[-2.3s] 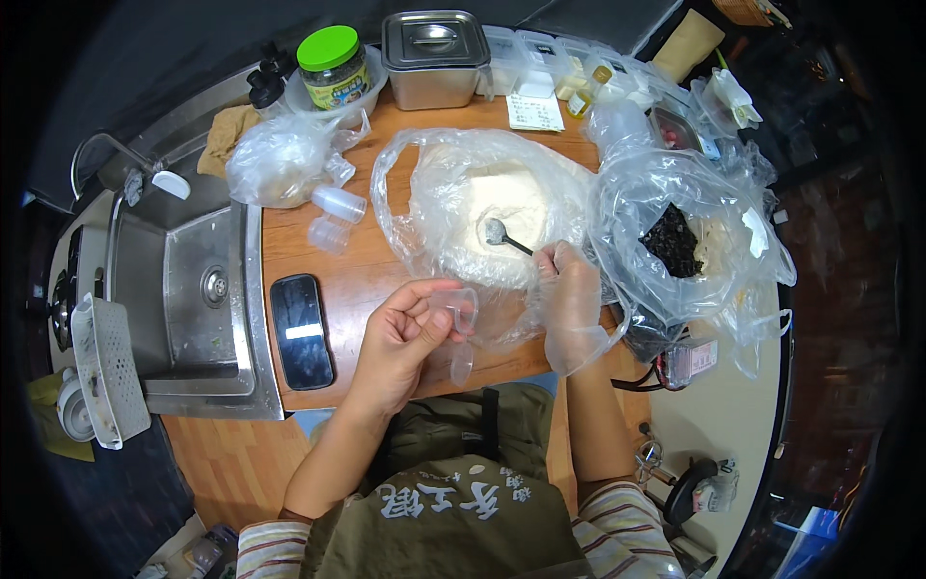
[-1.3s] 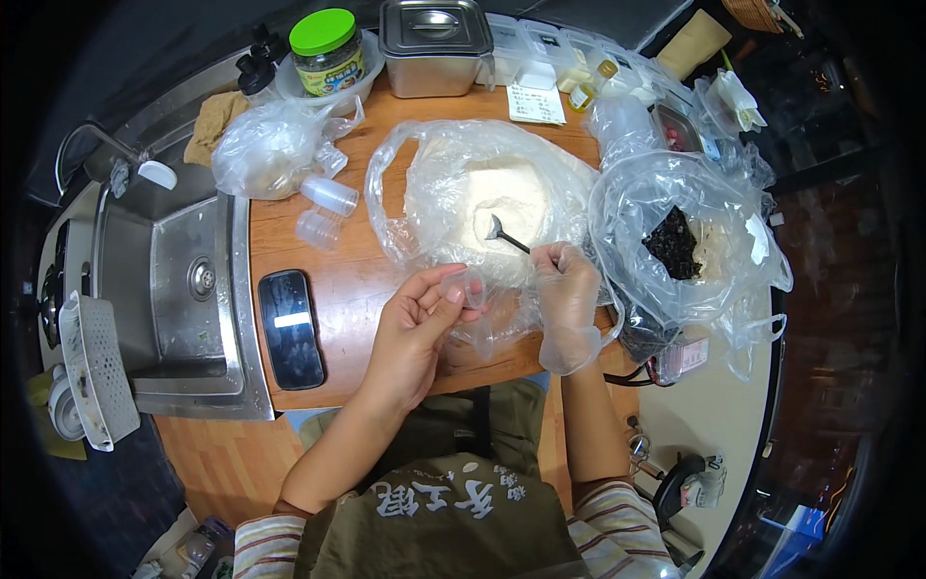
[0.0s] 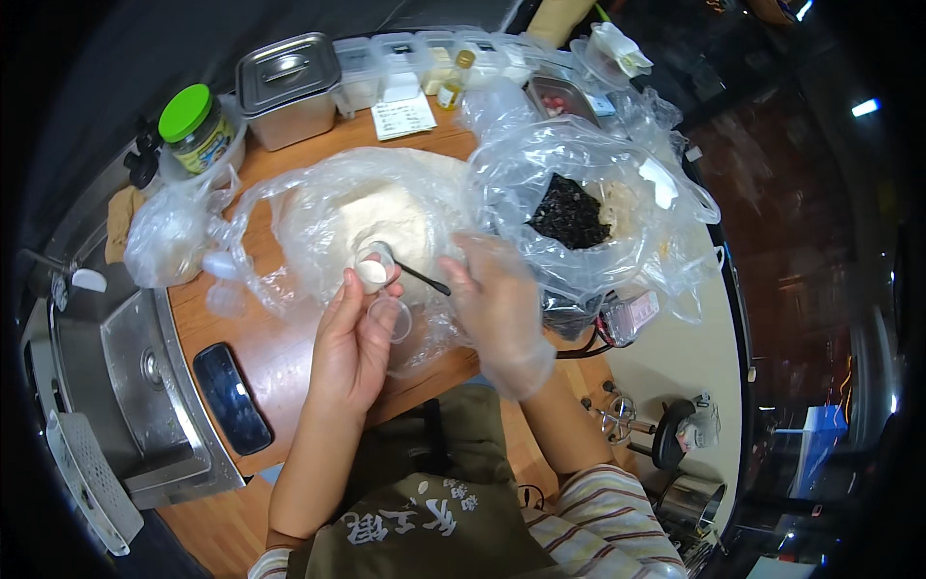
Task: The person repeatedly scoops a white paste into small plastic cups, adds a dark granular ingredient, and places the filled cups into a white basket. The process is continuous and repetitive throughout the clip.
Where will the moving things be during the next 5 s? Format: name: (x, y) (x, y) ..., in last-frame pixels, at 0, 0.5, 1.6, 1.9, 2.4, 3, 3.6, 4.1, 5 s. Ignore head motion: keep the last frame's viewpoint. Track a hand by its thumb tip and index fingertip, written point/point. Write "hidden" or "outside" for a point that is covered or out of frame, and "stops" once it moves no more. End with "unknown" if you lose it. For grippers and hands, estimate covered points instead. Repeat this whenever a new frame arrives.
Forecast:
small clear plastic cup with hinged lid: (373, 268) (496, 257) (576, 220) (579, 226) (581, 230) (596, 246) (588, 247) (588, 254) (502, 289)
left hand: (347, 272)/(379, 261) (477, 251)/(498, 244) (570, 221)/(566, 211) (574, 226)/(571, 209) (569, 235)/(577, 217) (583, 245)/(592, 232) (576, 247)/(584, 233) (576, 253)/(584, 239) (477, 298)/(498, 261)
right hand: (469, 254)/(475, 239) (558, 225)/(558, 206) (599, 222)/(596, 199) (599, 222)/(592, 200) (696, 237)/(694, 232) (658, 237)/(657, 236) (658, 236)/(659, 236) (679, 234)/(678, 231) (524, 287)/(510, 273)

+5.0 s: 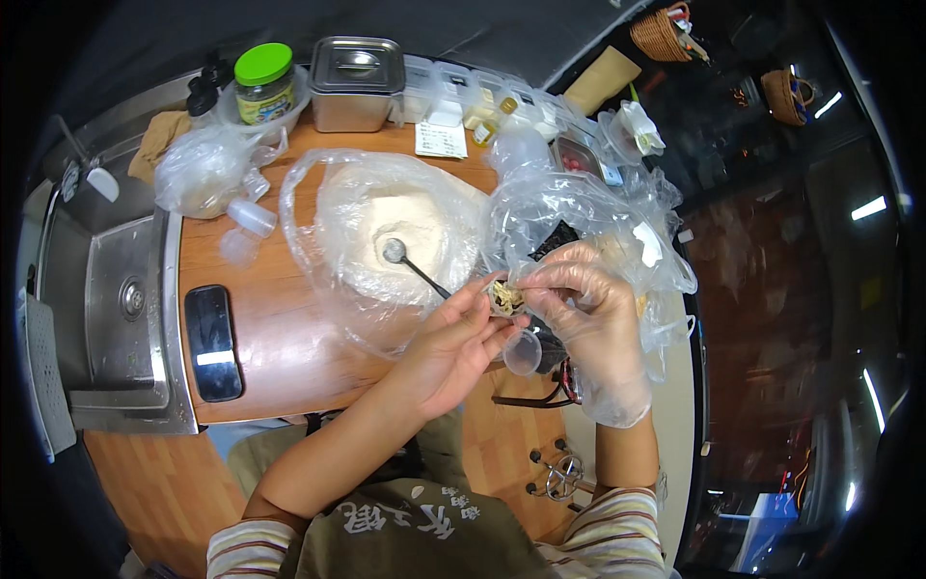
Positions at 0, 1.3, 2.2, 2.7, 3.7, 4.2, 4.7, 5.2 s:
small clear plastic cup with hinged lid: (503, 297) (302, 353) (274, 352) (247, 359) hidden hidden hidden hidden
small clear plastic cup with hinged lid: hidden hidden hidden hidden (273, 226) (270, 268) (319, 342) (354, 327)
left hand: (484, 294)/(503, 276) (293, 365)/(300, 327) (270, 359)/(266, 336) (242, 364)/(239, 347) (244, 242)/(256, 212) (254, 247)/(259, 217) (310, 345)/(315, 315) (343, 333)/(349, 307)
right hand: (526, 293)/(519, 278) (307, 357)/(312, 333) (277, 352)/(279, 336) (251, 359)/(255, 342) (290, 222)/(291, 230) (273, 279)/(279, 282) (433, 292)/(441, 286) (448, 285)/(452, 289)

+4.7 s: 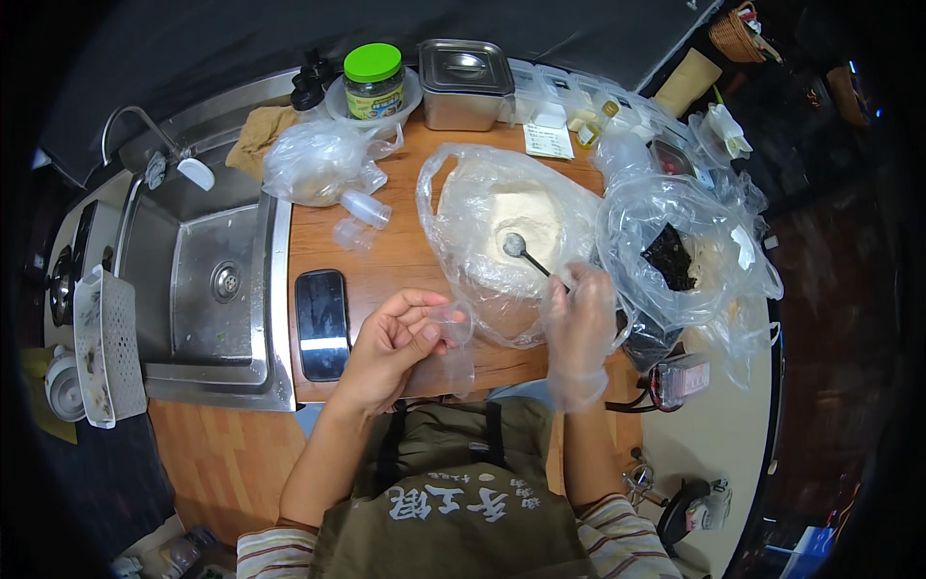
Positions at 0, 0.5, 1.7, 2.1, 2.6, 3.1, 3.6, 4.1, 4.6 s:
small metal spoon with black handle: (532, 261) (541, 261) (568, 238) (543, 259) stops
small clear plastic cup with hinged lid: (449, 326) (483, 313) (515, 245) (507, 242) (541, 235) (662, 270) (675, 266) (677, 273) (682, 290)
left hand: (440, 327)/(445, 300) (472, 318)/(477, 294) (506, 245)/(513, 238) (491, 238)/(506, 231) (523, 232)/(540, 232) (651, 265)/(657, 266) (668, 263)/(669, 259) (670, 268)/(674, 264) (673, 286)/(676, 279)
right hand: (555, 285)/(562, 279) (563, 280)/(566, 284) (591, 276)/(596, 271) (610, 264)/(615, 255) (647, 260)/(653, 253) (704, 248)/(707, 243) (689, 276)/(690, 263) (692, 277)/(690, 265) (698, 287)/(700, 274)

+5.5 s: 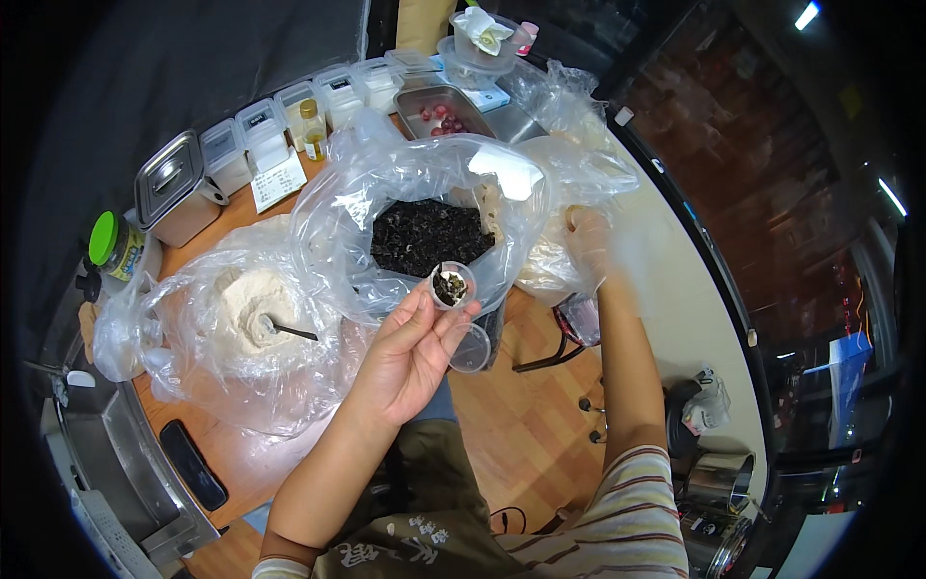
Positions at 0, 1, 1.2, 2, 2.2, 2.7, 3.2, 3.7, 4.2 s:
small clear plastic cup with hinged lid: (451, 287) (451, 287) (463, 290) (362, 330) (315, 352) (271, 402) (241, 439) (208, 469) (234, 461)
left hand: (424, 295)/(450, 275) (424, 299)/(449, 274) (434, 299)/(461, 275) (333, 343)/(369, 308) (296, 362)/(331, 324) (249, 411)/(283, 368) (226, 451)/(247, 407) (203, 478)/(201, 444) (230, 467)/(236, 431)
right hand: (569, 223)/(572, 228) (590, 216)/(588, 214) (530, 243)/(526, 230) (394, 357)/(345, 310) (346, 410)/(289, 328) (278, 421)/(252, 378) (239, 446)/(235, 426) (204, 474)/(202, 449) (239, 476)/(217, 443)

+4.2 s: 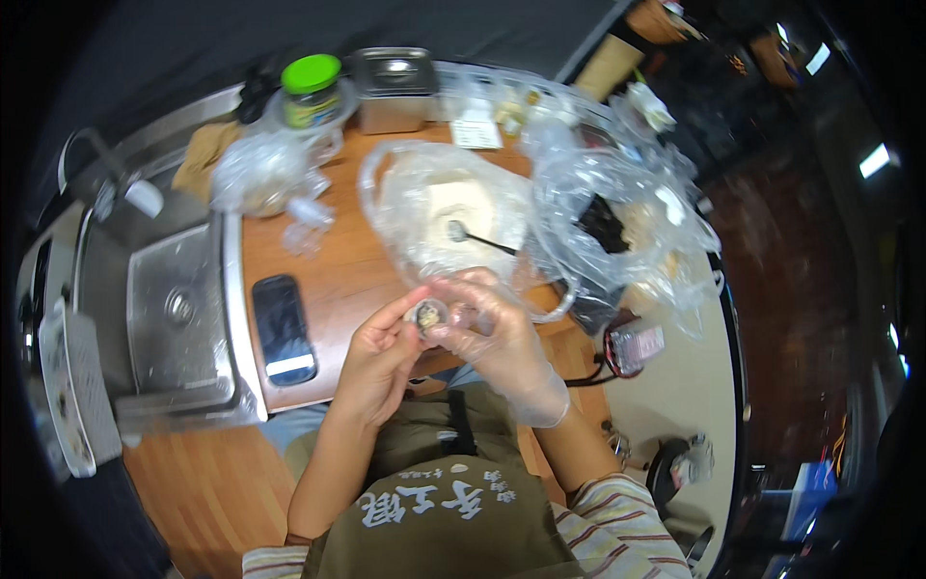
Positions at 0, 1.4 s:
small clear plastic cup with hinged lid: (428, 316) (670, 295)
left hand: (418, 321)/(430, 293) (668, 282)/(665, 285)
right hand: (436, 328)/(432, 288) (678, 267)/(678, 260)

